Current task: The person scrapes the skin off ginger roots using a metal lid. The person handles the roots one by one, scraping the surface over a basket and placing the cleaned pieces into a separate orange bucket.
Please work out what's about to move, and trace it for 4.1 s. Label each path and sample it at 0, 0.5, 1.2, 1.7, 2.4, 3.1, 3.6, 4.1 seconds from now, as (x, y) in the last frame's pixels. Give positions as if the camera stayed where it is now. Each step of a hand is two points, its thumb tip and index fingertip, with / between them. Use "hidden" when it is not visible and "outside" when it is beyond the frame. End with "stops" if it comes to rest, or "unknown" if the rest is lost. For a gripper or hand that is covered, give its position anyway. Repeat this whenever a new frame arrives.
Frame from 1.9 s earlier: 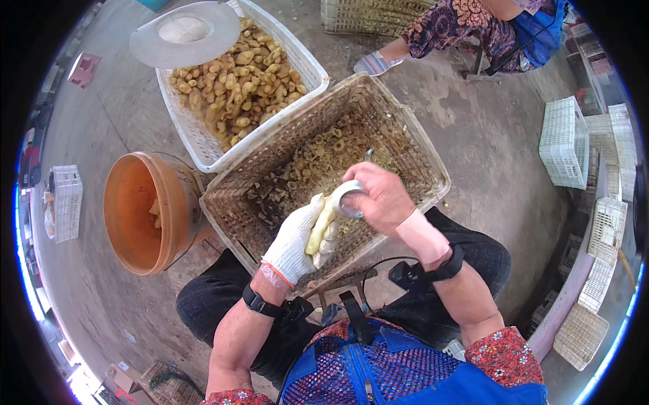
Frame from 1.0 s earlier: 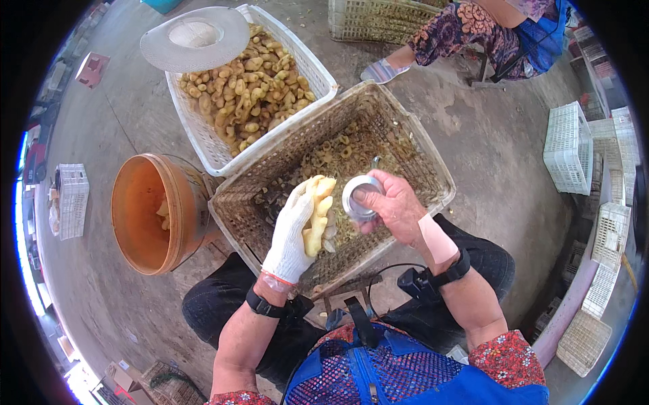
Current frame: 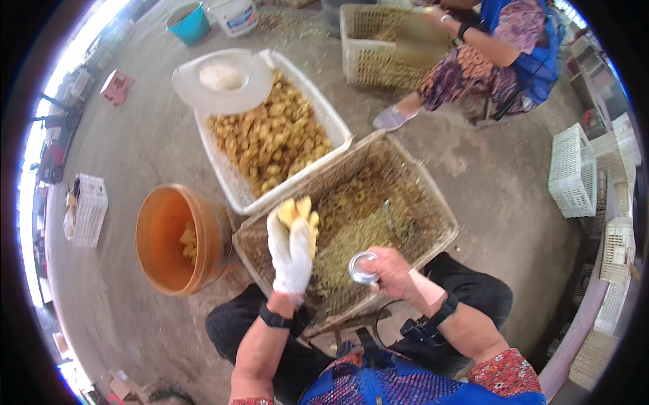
pale yellow ginger root: (301, 216) (319, 241) (324, 253) (339, 250) (337, 245) (342, 258) stops
round metal lid: (364, 267) (356, 253) (379, 223) (364, 235) (393, 208) (387, 218) (362, 247) (364, 246)
left hand: (297, 219)/(292, 203) (299, 219)/(333, 221) (310, 229)/(341, 235) (358, 259)/(351, 230) (347, 256)/(330, 219) (352, 273)/(359, 249) (354, 271)/(360, 248) (354, 274)/(357, 240)
right hand: (359, 263)/(358, 267) (352, 245)/(350, 249) (373, 218)/(379, 215) (359, 236)/(363, 231) (388, 202)/(394, 199) (382, 217)/(387, 215) (356, 245)/(355, 243) (358, 244)/(358, 242)

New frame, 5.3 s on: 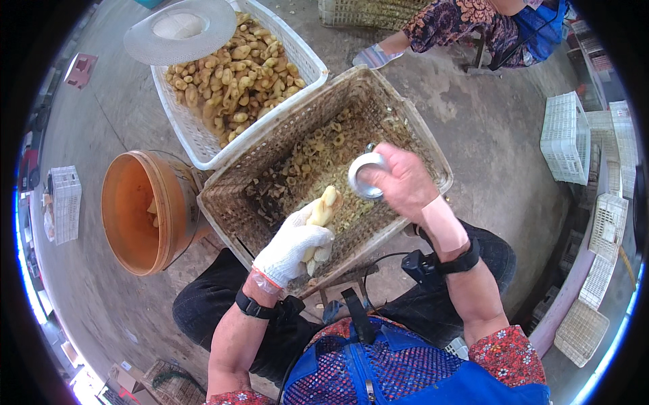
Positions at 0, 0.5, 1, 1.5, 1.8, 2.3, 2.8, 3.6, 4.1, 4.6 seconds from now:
pale yellow ginger root: (320, 216) (325, 214) (332, 214) (320, 212) (327, 213) (318, 213) (318, 196) (314, 196) (329, 214) (288, 205)
round metal lid: (367, 175) (375, 164) (348, 207) (388, 153) (343, 211) (389, 152) (351, 204) (347, 210) (353, 223) (368, 201)
left hand: (333, 235)/(340, 207) (334, 238)/(335, 204) (321, 234)/(320, 189) (318, 232)/(311, 186) (315, 233)/(311, 189) (313, 232)/(304, 188) (327, 218)/(310, 181) (311, 204)/(308, 189) (335, 227)/(319, 203) (268, 198)/(285, 185)
right hand: (361, 173)/(365, 171) (366, 167)/(378, 164) (344, 212)/(350, 203) (382, 155)/(389, 156) (346, 213)/(349, 208) (390, 154)/(396, 156) (345, 197)/(342, 198) (346, 199)/(339, 194) (353, 215)/(341, 213) (365, 193)/(354, 186)

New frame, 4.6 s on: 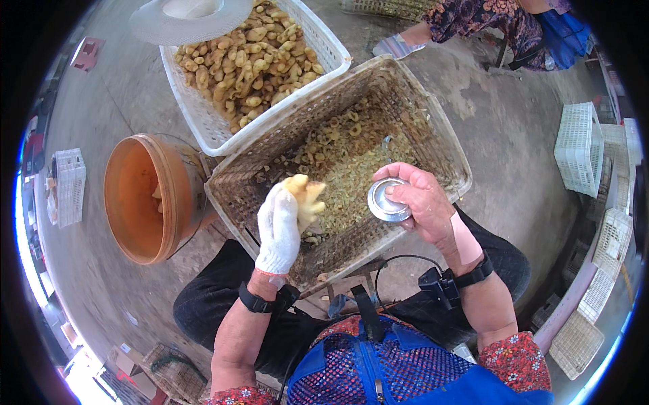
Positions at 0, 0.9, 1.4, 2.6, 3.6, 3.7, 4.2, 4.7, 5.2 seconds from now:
pale yellow ginger root: (304, 198) (299, 204) (335, 209) (337, 237) (335, 224) (338, 220) (331, 216) (331, 217) (358, 228)
round metal lid: (389, 199) (377, 200) (379, 187) (368, 200) (356, 208) (368, 188) (365, 200) (390, 170) (395, 197)
left hand: (283, 191)/(301, 177) (274, 176)/(310, 187) (317, 179)/(351, 184) (354, 215)/(361, 212) (319, 193)/(349, 211) (319, 193)/(350, 210) (315, 190)/(344, 203) (317, 197)/(349, 203) (349, 210)/(379, 225)
right hand: (387, 191)/(375, 183) (373, 192)/(368, 175) (374, 184)/(371, 178) (360, 202)/(361, 193) (349, 207)/(354, 200) (369, 183)/(375, 178) (355, 203)/(357, 195) (381, 168)/(383, 164) (381, 201)/(377, 190)

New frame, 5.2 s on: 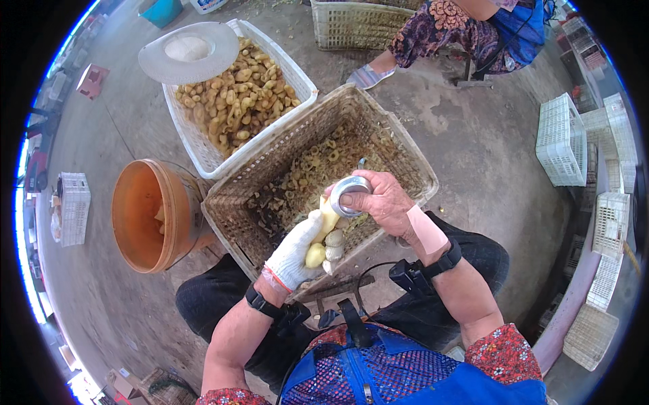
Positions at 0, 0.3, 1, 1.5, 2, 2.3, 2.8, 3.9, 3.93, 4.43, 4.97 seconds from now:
round metal lid: (351, 196) (353, 201) (343, 205) (343, 194) (341, 201) (344, 196) (360, 178) (339, 204) (335, 212) (352, 189) (342, 198)
left hand: (314, 210)/(343, 224) (349, 224)/(342, 204) (332, 235)/(328, 218) (326, 228)/(319, 213) (335, 232)/(335, 218) (335, 229)/(334, 215) (329, 225)/(324, 208) (311, 226)/(306, 209) (311, 227)/(307, 210) (333, 227)/(329, 213) (343, 231)/(340, 220)
right hand: (339, 200)/(336, 192) (343, 204)/(343, 200) (337, 207)/(339, 203) (334, 194)/(337, 193) (330, 204)/(334, 199) (335, 196)/(335, 191) (351, 174)/(352, 174) (334, 207)/(335, 206) (331, 210)/(332, 207) (348, 186)/(352, 184) (340, 195)/(344, 191)

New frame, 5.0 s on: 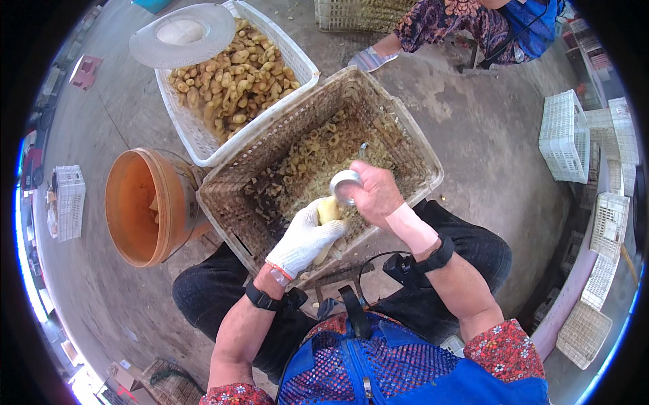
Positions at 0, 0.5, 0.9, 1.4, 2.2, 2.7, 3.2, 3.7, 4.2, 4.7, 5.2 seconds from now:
pale yellow ginger root: (329, 214) (322, 220) (324, 217) (317, 203) (319, 209) (317, 212) (312, 207) (282, 207) (286, 211) (301, 217) (321, 236)
round metal lid: (346, 187) (341, 195) (346, 187) (346, 188) (377, 158) (351, 184) (352, 180) (334, 200) (331, 189) stops
small curved knife with wooden handle: (363, 152) (363, 152) (363, 152) (363, 152) (363, 152) (363, 152) (363, 152) (363, 152) (361, 168) (284, 183) (298, 239)
left hand: (346, 223)/(343, 210) (306, 190)/(331, 195) (305, 193)/(323, 189) (336, 212)/(327, 195) (321, 212)/(315, 195) (318, 216)/(311, 190) (318, 217)/(310, 201) (296, 217)/(285, 204) (297, 222)/(287, 206) (305, 225)/(292, 210) (320, 240)/(310, 231)
right hand: (344, 184)/(348, 180) (331, 194)/(333, 188) (340, 185)/(342, 182) (339, 186)/(337, 181) (365, 161)/(372, 159) (342, 184)/(340, 176) (346, 180)/(346, 175) (332, 203)/(337, 196) (374, 187)/(378, 188) (332, 200)/(337, 194) (345, 234)/(346, 225)

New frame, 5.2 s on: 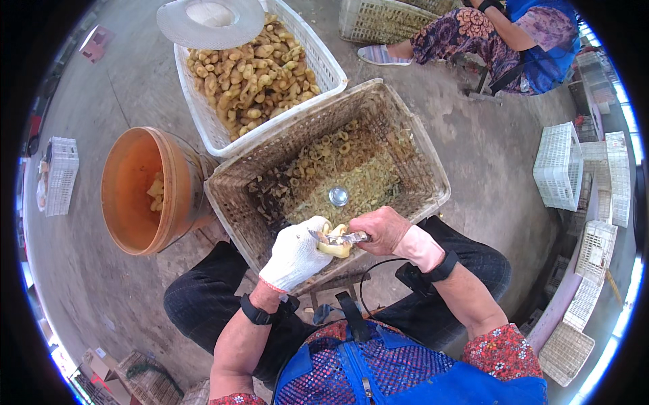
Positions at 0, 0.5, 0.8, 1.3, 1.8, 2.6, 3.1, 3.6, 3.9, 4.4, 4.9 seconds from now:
pale yellow ginger root: (335, 241) (321, 233) (313, 218) (318, 216) (323, 213) (326, 208) (313, 210) (319, 208) (314, 209) (319, 211) (321, 209)
small curved knife with wooden handle: (343, 239) (366, 180) (339, 197) (327, 205) (337, 200) (348, 200) (378, 182) (344, 188) (344, 187) (349, 188) (352, 190)
left hand: (333, 244)/(324, 235) (328, 238)/(319, 223) (317, 226)/(305, 212) (316, 225)/(307, 207) (314, 228)/(312, 211) (312, 224)/(312, 208) (317, 221)/(312, 203) (324, 221)/(315, 202) (322, 221)/(314, 205) stops
right hand: (357, 241)/(359, 232) (369, 201)/(378, 195) (346, 228)/(355, 221) (336, 237)/(346, 231) (335, 234)/(342, 231) (332, 234)/(336, 234) (352, 206)/(358, 209) (334, 237)/(336, 226) (336, 238)/(342, 230) (339, 239)/(344, 232) (341, 231)/(346, 222)

